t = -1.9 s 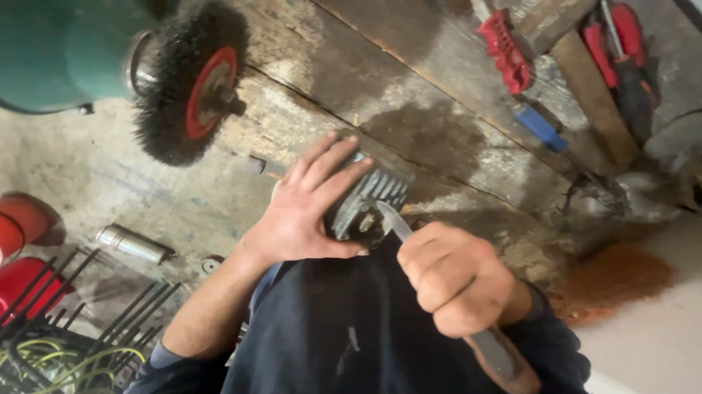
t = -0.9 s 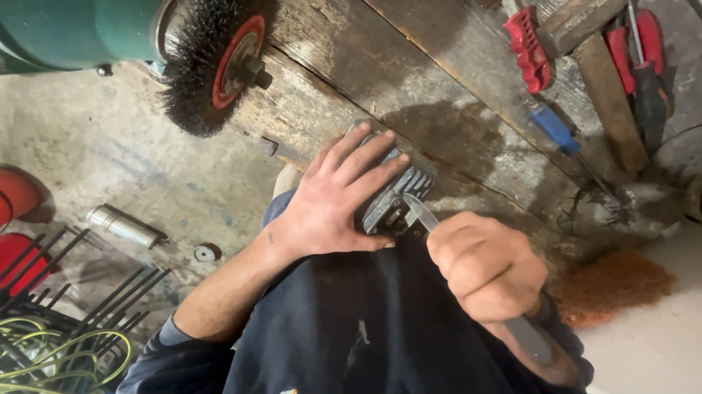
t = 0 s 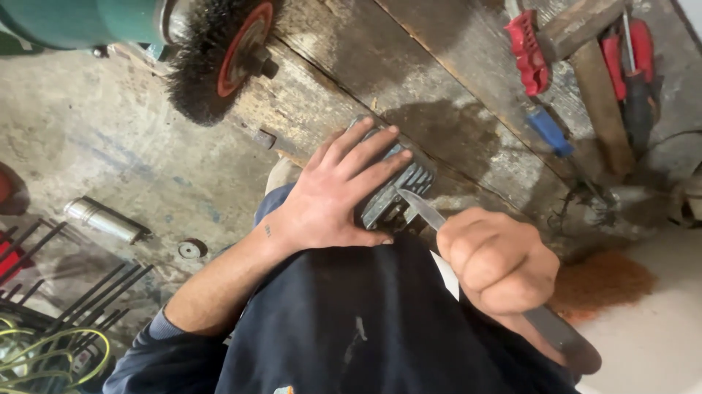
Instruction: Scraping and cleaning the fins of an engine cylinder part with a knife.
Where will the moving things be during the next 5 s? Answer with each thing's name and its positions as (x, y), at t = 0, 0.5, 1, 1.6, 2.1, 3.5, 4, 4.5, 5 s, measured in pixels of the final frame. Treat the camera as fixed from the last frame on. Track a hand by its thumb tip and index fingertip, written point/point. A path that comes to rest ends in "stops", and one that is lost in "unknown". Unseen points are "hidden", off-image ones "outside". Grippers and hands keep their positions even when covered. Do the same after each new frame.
finned metal engine cylinder: (387, 183) (406, 185) (415, 186) (413, 190) (411, 191) (408, 188) (410, 185) (408, 184) (402, 186)
knife with dark handle: (490, 274) (494, 276) (547, 282) (540, 281) (517, 264) (517, 271) (520, 266) (533, 260) (514, 243)
left hand: (387, 241)/(407, 151) (382, 239)/(405, 159) (379, 236)/(405, 161) (374, 234)/(410, 164) (376, 232)/(411, 169) (375, 233)/(409, 167) (376, 233)/(410, 166) (378, 233)/(410, 166) (366, 232)/(403, 163)
right hand: (550, 341)/(491, 299) (559, 351)/(480, 304) (613, 347)/(522, 309) (582, 315)/(514, 295) (553, 295)/(490, 280) (582, 330)/(488, 291) (572, 320)/(489, 285) (597, 306)/(502, 282) (607, 281)/(523, 267)

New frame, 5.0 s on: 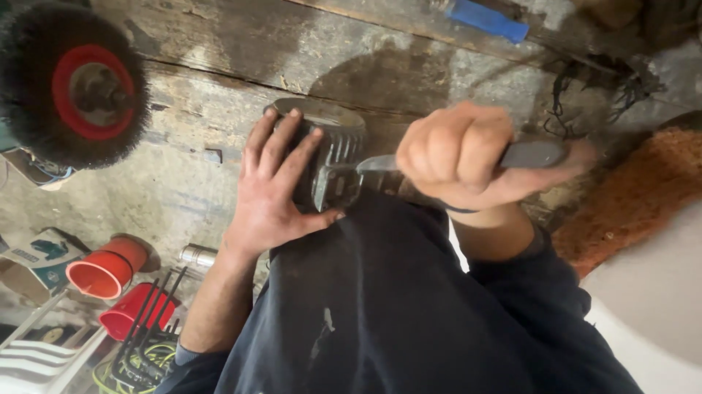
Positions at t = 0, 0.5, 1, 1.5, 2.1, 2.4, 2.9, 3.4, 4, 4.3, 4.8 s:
finned metal engine cylinder: (322, 153) (272, 142) (238, 142) (238, 142) (238, 142) (238, 142) (276, 130) (271, 134) (272, 136) (266, 136) (266, 135)
knife with dark handle: (455, 159) (513, 132) (418, 134) (362, 146) (355, 160) (374, 117) (350, 109) (386, 60) outside (298, 10) outside
left hand: (335, 210)/(317, 131) (266, 198)/(233, 103) (268, 213)/(233, 169) (260, 198)/(216, 164) (283, 197)/(252, 163) (251, 209)/(210, 170) (302, 178)/(248, 112) (285, 184)/(234, 111) (293, 182)/(243, 117) stops
right hand: (610, 153)/(483, 182) (620, 134)/(513, 150) (470, 127)/(417, 146) (371, 163)/(367, 154) (357, 173)/(363, 164) (381, 120)/(380, 105) (341, 135)/(330, 78) (432, 0)/(398, 39) outside outside outside

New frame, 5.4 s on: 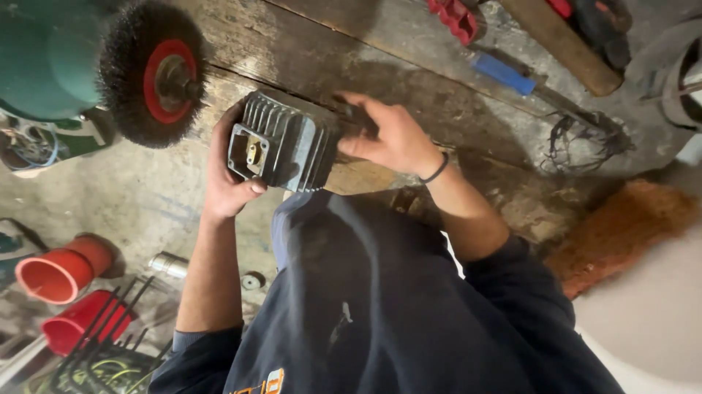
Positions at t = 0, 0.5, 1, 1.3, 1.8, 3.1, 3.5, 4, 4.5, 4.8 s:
finned metal engine cylinder: (283, 142) (281, 144) (312, 175) (294, 179) (297, 181) (306, 174) (304, 173) (297, 173) (311, 178) (315, 179)
knife with dark handle: (356, 118) (341, 122) (357, 153) (353, 154) (436, 165) (422, 156) (379, 186) (377, 201) (400, 230) (399, 215)
left hand: (259, 190)/(240, 106) (238, 186)/(239, 138) (269, 206)/(243, 148) (301, 230)/(278, 159) (318, 235)/(294, 164) (317, 217)/(302, 164) (316, 207)/(303, 162) (325, 224)/(306, 165) (321, 222)/(313, 178) (310, 219)/(312, 185)
right hand: (341, 142)/(341, 100) (316, 151)/(335, 139) (329, 170)/(349, 157) (341, 159)/(340, 143) (469, 152)/(452, 152) (395, 149)/(411, 134) (370, 175)/(395, 155) (352, 189)/(366, 183) (379, 227)/(387, 217) (370, 208)/(380, 204)

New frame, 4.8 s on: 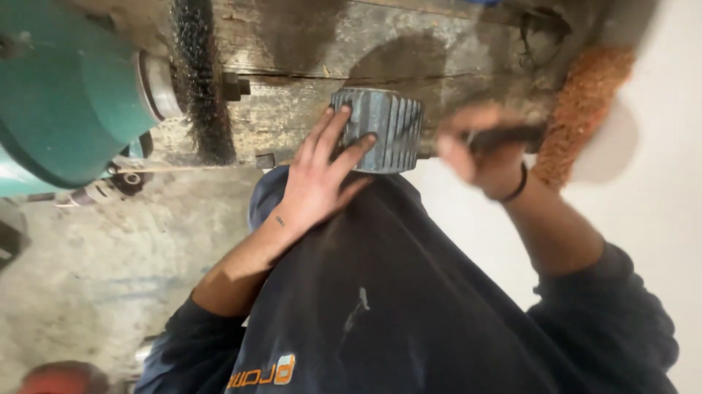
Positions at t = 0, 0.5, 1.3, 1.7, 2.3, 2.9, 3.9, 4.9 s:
finned metal engine cylinder: (375, 130) (351, 143) (296, 128) (299, 124) (302, 127) (300, 127) (298, 125) (305, 126)
knife with dark handle: (477, 139) (453, 135) (361, 125) (342, 167) (365, 139) (380, 98) (369, 130) (378, 119)
left hand: (366, 181)/(371, 139) (340, 190)/(332, 146) (268, 148)/(272, 124) (275, 148)/(277, 123) (278, 150)/(282, 124) stops
right hand: (443, 142)/(456, 132) (435, 133)/(447, 121) (347, 121)/(350, 114) (321, 152)/(336, 150) (347, 119)/(362, 107) (359, 88)/(366, 83) (358, 111)/(371, 104) (359, 113)/(366, 106)

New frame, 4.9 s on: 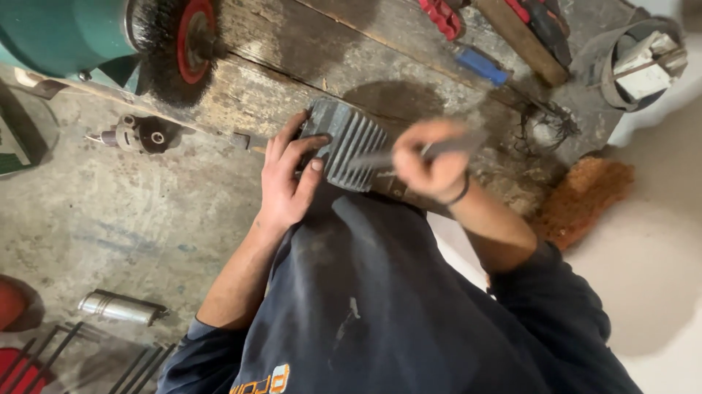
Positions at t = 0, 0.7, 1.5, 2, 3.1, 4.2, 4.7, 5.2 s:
knife with dark handle: (419, 152) (440, 120) (419, 174) (447, 148) (445, 126) (453, 130) (431, 137) (453, 152)
right hand: (403, 145)/(409, 138) (421, 121)/(431, 117) (409, 160)/(415, 154) (429, 150)/(428, 147) (424, 128)/(436, 123) (438, 123)/(441, 119) (417, 128)/(425, 122) (436, 146)/(442, 144)

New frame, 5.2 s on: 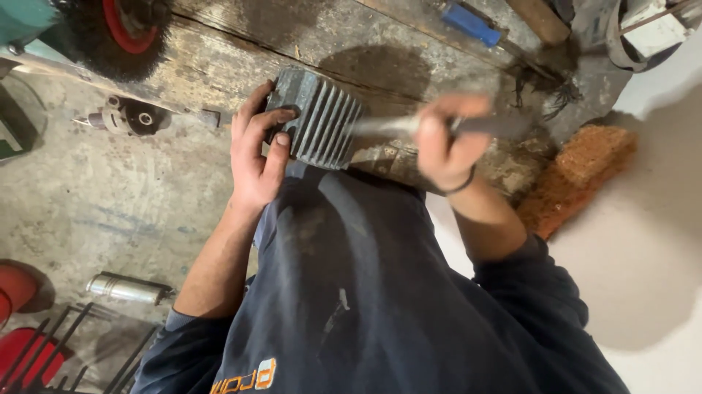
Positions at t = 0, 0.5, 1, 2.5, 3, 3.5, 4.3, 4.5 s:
knife with dark handle: (444, 126) (403, 153) (449, 113) (431, 130) (416, 120) (398, 145) (433, 126) (424, 112)
right hand: (425, 119)/(432, 117) (400, 145)/(396, 143) (429, 114)/(431, 112) (405, 122)/(414, 118) (394, 118)/(407, 111) (395, 138)/(387, 141) (415, 119)/(416, 115) (407, 115)/(409, 118)

